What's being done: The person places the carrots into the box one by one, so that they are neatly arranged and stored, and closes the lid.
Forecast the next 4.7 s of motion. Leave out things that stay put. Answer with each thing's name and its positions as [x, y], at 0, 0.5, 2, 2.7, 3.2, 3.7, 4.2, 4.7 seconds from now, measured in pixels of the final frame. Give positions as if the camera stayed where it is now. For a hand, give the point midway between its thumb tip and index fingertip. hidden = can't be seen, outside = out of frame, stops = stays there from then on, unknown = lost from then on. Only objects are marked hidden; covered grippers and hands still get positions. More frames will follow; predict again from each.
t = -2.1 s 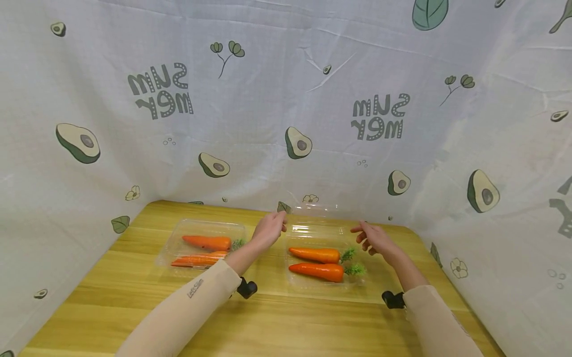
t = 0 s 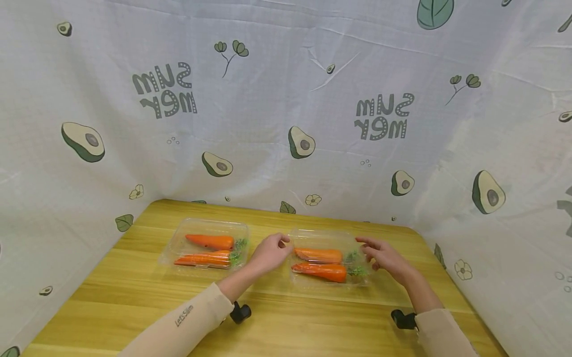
left hand: [303, 246] [300, 252] [307, 281] [308, 276] stops
right hand: [369, 244] [369, 246] [368, 245] [370, 246] [374, 255] [377, 268] [385, 276] [374, 278]

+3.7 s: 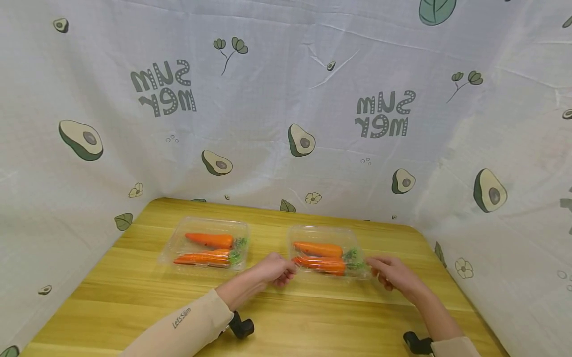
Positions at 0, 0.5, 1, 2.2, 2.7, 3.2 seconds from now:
right hand: [378, 267] [385, 275] [374, 277] stops

